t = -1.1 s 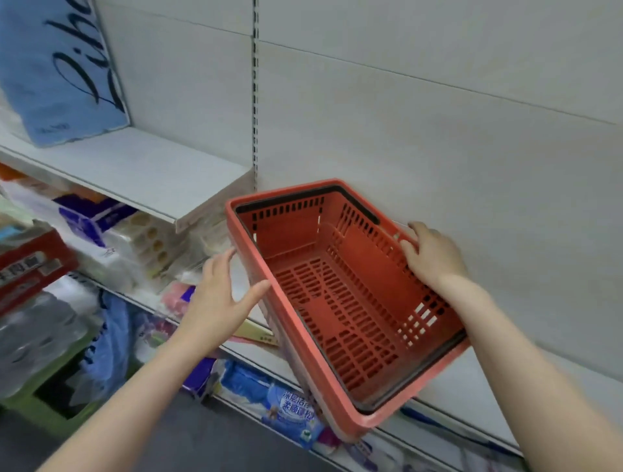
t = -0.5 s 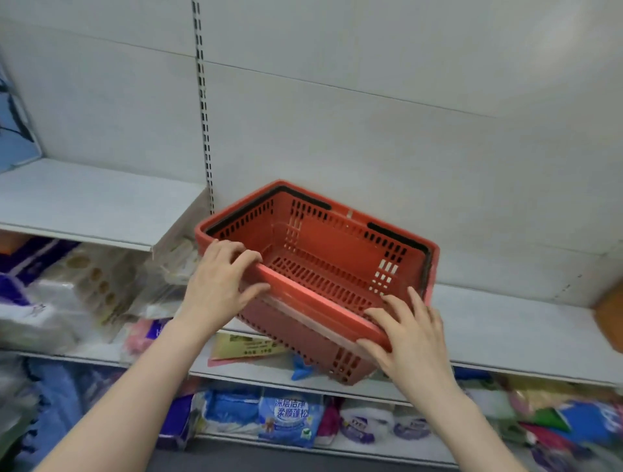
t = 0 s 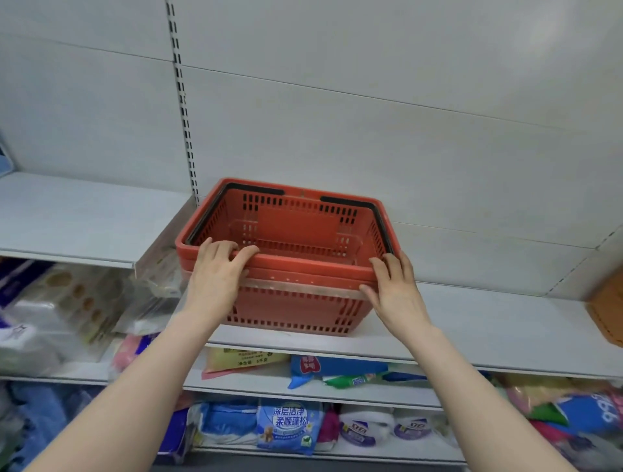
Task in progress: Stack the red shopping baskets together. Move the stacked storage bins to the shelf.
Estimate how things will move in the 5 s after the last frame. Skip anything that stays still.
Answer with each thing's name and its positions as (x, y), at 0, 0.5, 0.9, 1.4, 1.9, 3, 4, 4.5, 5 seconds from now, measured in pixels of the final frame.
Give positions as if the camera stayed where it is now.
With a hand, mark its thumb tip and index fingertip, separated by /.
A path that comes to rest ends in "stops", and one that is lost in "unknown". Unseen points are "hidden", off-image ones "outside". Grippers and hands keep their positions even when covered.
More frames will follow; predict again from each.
stack of red shopping baskets: (289, 258) (285, 257) (315, 258) stops
stack of green and orange storage bins: (609, 309) (609, 309) (609, 309) (609, 309) (609, 309) outside outside outside outside
left hand: (240, 268)/(248, 251) (244, 278)/(254, 252) (379, 328)/(387, 313) outside outside outside outside outside outside
right hand: (365, 287)/(377, 265) (381, 293)/(387, 265) (534, 391)/(528, 368) outside outside outside outside outside outside

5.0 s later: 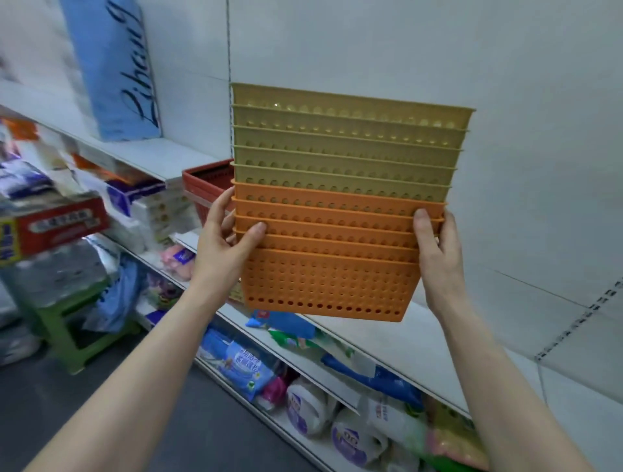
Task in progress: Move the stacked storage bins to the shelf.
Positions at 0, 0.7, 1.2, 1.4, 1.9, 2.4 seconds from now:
stack of green and orange storage bins: (341, 202) (201, 89) (161, 75) (162, 83) (173, 114) (184, 112)
left hand: (264, 226)/(242, 188) (140, 100)/(120, 76) (108, 80)/(99, 62) (114, 87)/(108, 70) (132, 115)/(130, 100) (145, 111)/(142, 95)
right hand: (423, 209)/(421, 199) (241, 82)/(250, 80) (177, 81)/(196, 76) (169, 92)/(195, 85) (169, 123)/(195, 112) (172, 119)/(199, 111)

